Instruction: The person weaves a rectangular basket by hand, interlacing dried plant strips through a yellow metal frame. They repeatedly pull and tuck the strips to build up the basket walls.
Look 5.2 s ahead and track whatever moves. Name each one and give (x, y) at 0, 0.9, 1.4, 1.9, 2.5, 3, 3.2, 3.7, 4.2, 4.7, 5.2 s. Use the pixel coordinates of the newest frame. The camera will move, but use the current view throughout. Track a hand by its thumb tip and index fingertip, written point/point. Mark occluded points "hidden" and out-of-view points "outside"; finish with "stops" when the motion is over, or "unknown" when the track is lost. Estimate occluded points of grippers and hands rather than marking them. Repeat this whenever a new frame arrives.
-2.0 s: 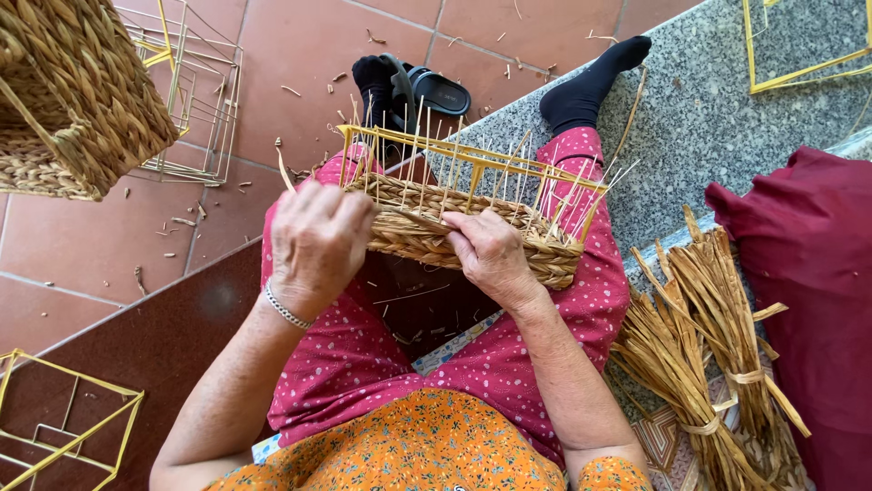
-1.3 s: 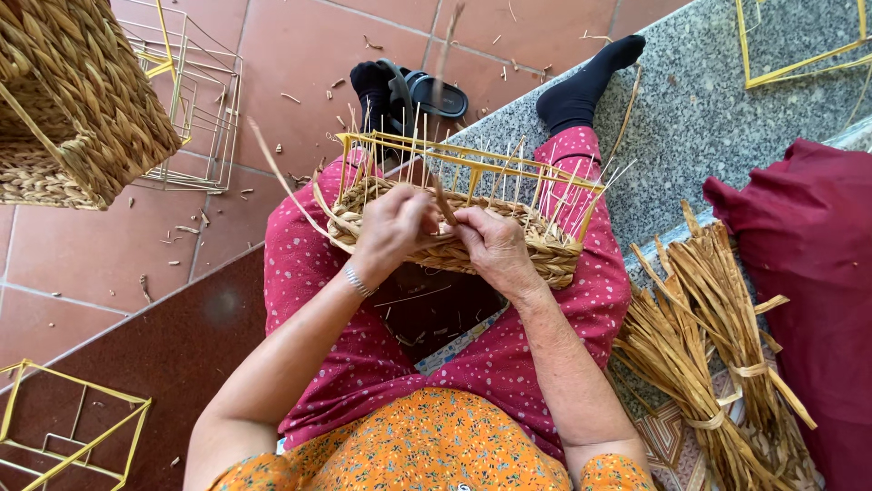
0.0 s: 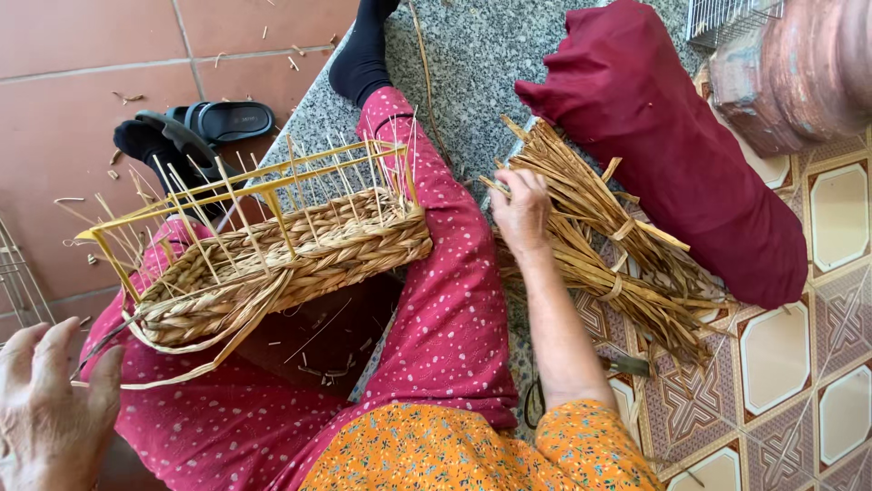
partly woven basket on yellow frame: (272, 252) (264, 253) (268, 256) (242, 272) (249, 262) (230, 268) (241, 263) (239, 265) (239, 267) (240, 269) (245, 262)
dried plant strip: hidden (547, 206) (536, 186) (410, 287) (254, 322) (126, 350) (82, 366) (48, 371) (61, 346) (108, 298) hidden
left hand: (116, 355)/(77, 343) (274, 322)/(268, 311) (299, 324)/(294, 314) (318, 288)/(325, 263) unknown
right hand: (495, 186)/(496, 179) (515, 189)/(515, 190) (505, 178)/(504, 177) (343, 298)/(338, 296) (260, 270)/(257, 255) (267, 301)/(265, 295) (265, 286)/(264, 279) (241, 273)/(220, 275) (244, 284)/(235, 273) (249, 282)/(237, 276) (238, 289)/(227, 286)

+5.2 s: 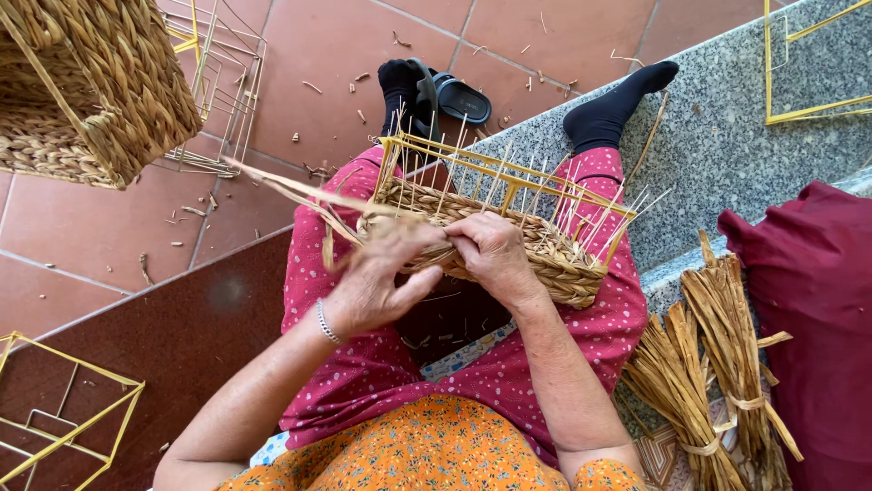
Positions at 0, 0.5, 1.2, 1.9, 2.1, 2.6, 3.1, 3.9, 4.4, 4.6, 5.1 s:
left hand: (425, 266)/(437, 235) (362, 242)/(355, 225) (388, 265)/(374, 249) (392, 292)/(399, 271) (417, 229)/(416, 224) (402, 216)/(416, 232) (389, 226)/(387, 210) (388, 245)/(389, 235) (393, 253)/(406, 232) (408, 221)/(415, 203) (394, 224)/(400, 232)
right hand: (452, 236)/(448, 229) (450, 226)/(457, 233) (448, 246)/(437, 223) (447, 227)/(445, 221) (449, 229)/(445, 221) (442, 222)/(441, 206) (435, 221)/(439, 222) (436, 224)/(427, 211) (435, 224)/(434, 217) (437, 227)/(431, 220) (429, 219)/(426, 207)

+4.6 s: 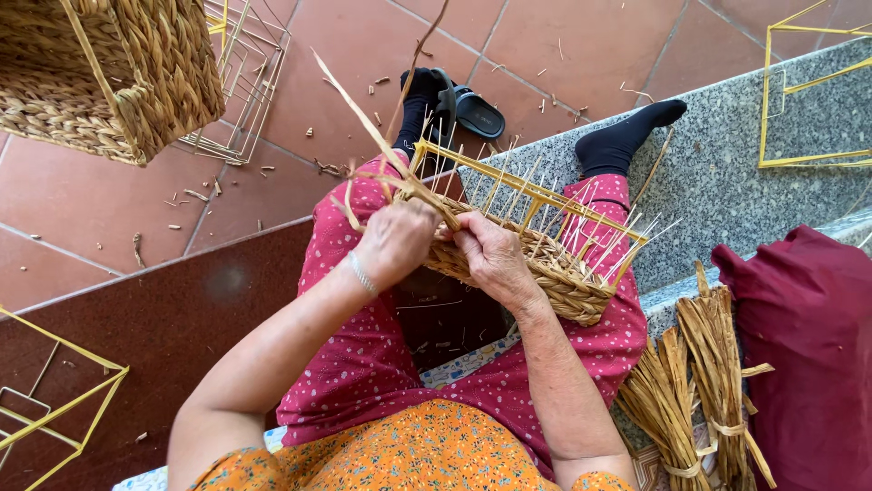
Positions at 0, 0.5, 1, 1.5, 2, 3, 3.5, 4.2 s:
left hand: (425, 221)/(435, 204) (416, 222)/(420, 231) (399, 226)/(398, 218) (329, 222)/(335, 186) (373, 241)/(361, 236) (407, 175)/(415, 177) (415, 229)/(418, 204) (399, 249)/(394, 224)
right hand: (457, 230)/(451, 223) (448, 222)/(447, 209) (447, 219)/(449, 221) (443, 218)/(462, 203) (442, 219)/(433, 211) (443, 223)/(443, 215) (434, 228)/(434, 220) (438, 212)/(439, 196)

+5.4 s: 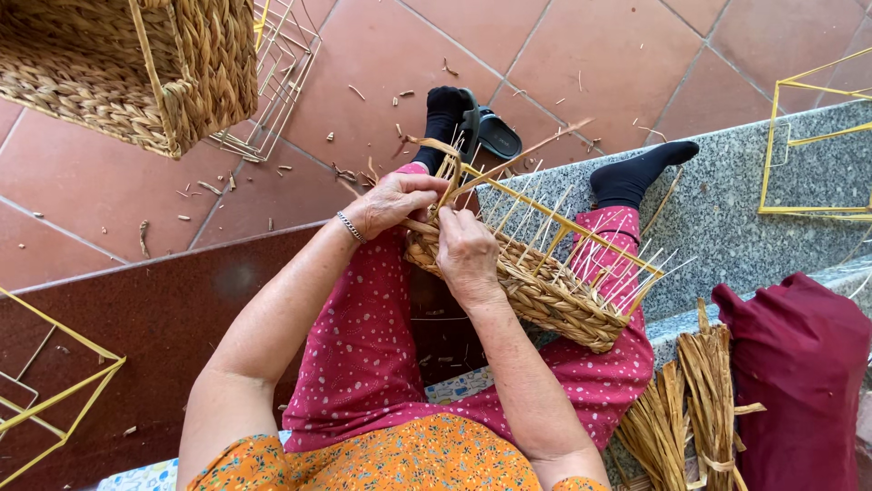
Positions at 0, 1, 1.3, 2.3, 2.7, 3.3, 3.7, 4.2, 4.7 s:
partly woven basket on yellow frame: (529, 263) (525, 247) (531, 248) (550, 258) (545, 261) (539, 261) stops
left hand: (437, 199)/(452, 189) (387, 163)/(387, 166) (311, 117)/(351, 155) (455, 331)/(450, 321) (446, 376)/(461, 360) (518, 283)/(527, 273) (508, 287)/(522, 281) (514, 276)/(513, 272) (501, 276)/(501, 263)
right hand: (443, 224)/(443, 212) (576, 297)/(577, 286) (555, 295)/(561, 282) (525, 303)/(523, 294) (442, 301)/(435, 300) (438, 300)/(435, 315) (440, 302)/(436, 304) (439, 301)/(434, 283) (438, 301)/(433, 281)

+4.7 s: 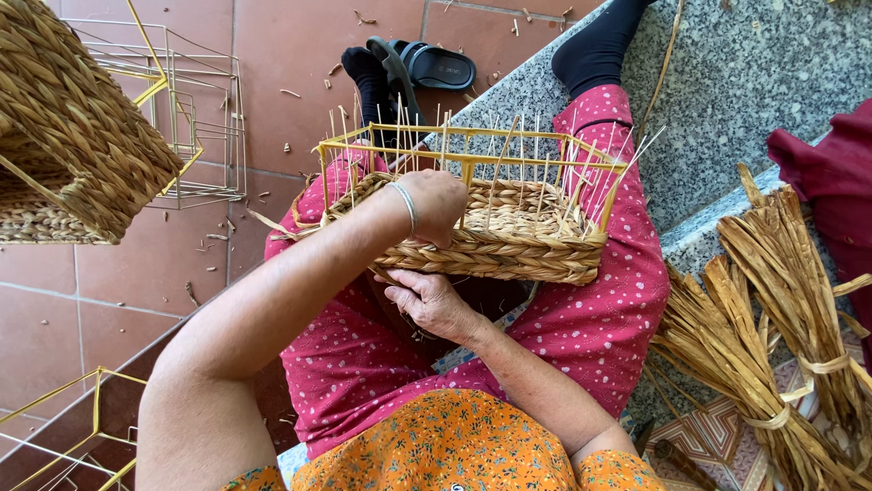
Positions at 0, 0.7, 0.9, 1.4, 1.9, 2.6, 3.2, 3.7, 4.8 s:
partly woven basket on yellow frame: (470, 210) (470, 209) (467, 210) (467, 204) (447, 235) (443, 230) (443, 235) (444, 234) (435, 235)
left hand: (438, 243)/(433, 229) (439, 233)/(436, 232) (436, 248)/(435, 241) (349, 238)/(359, 219) (329, 249)/(333, 242) (316, 228)/(306, 218) (349, 209)/(355, 199) (351, 216)/(338, 185) (344, 220)/(337, 213)
right hand: (386, 294)/(376, 276) (389, 292)/(386, 286) (388, 291)/(384, 280) (400, 281)/(393, 275) (409, 291)/(401, 287) (440, 272)/(435, 276) (363, 303)/(366, 284) (367, 213)/(339, 198) (391, 263)/(391, 253)

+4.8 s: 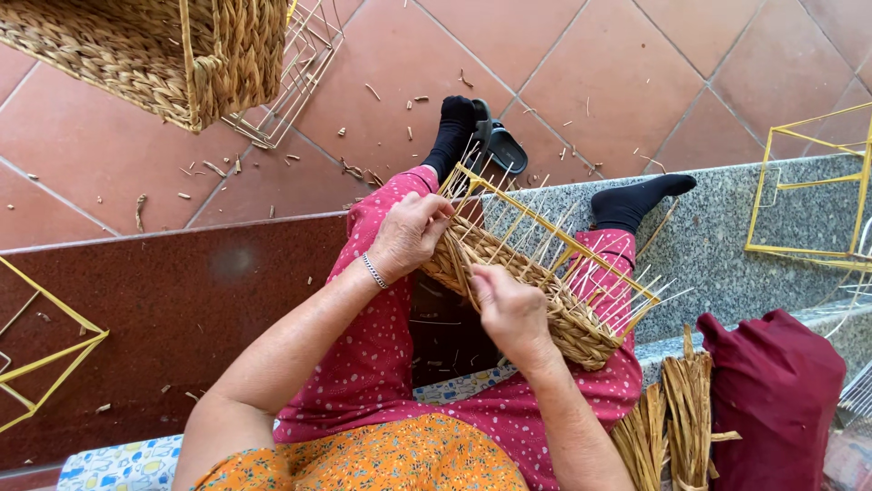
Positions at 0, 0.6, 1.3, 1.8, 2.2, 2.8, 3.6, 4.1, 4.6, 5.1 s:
partly woven basket on yellow frame: (529, 273) (532, 267) (532, 263) (537, 268) (538, 265) (539, 266) (543, 265) (551, 269) (538, 286) (532, 277)
left hand: (445, 218)/(446, 210) (462, 215)/(460, 210) (466, 246)/(461, 232) (459, 227)/(463, 219) (469, 213)/(483, 199) (463, 242)/(485, 226) (469, 247)/(481, 235) (484, 235)/(482, 231) (486, 245)/(488, 239) (463, 262)/(464, 253)
right hand: (478, 276)/(479, 268) (457, 272)/(474, 263) (505, 227)/(508, 222) (489, 239)/(505, 238) (481, 261)/(495, 253) (505, 244)/(506, 238) (504, 248)/(513, 253) (502, 259)/(522, 276) (689, 405)/(689, 408) (705, 407)/(707, 410)

